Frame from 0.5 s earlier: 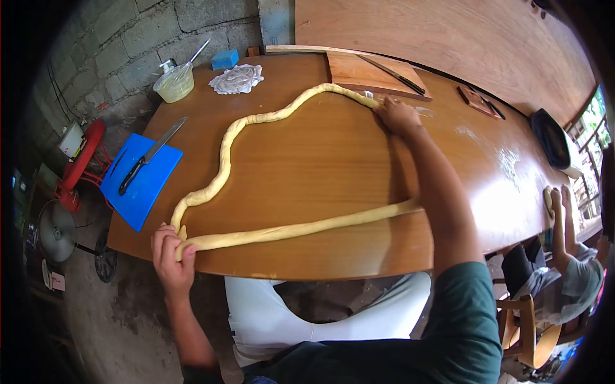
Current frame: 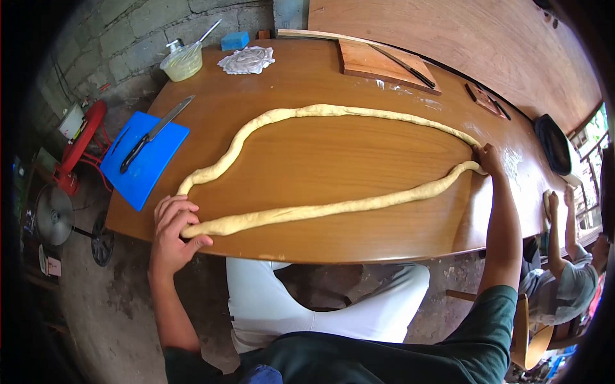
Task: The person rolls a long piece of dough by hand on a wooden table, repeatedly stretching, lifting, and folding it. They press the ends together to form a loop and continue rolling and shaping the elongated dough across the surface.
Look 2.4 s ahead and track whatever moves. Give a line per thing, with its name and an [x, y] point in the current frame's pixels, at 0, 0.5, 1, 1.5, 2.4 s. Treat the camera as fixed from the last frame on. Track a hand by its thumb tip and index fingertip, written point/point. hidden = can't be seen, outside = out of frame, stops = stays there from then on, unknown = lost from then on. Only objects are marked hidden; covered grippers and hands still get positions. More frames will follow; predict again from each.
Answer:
long rope of dough: [312, 211] [321, 207] [311, 210] [274, 204] [247, 200]
left hand: [214, 240]/[191, 223] [195, 227]/[176, 220] [190, 218]/[176, 214] [189, 201]/[176, 197] [180, 199]/[175, 193]
right hand: [474, 145]/[482, 152] [483, 161]/[486, 172] [311, 121]/[315, 102] [306, 87]/[314, 80] [176, 165]/[177, 153]

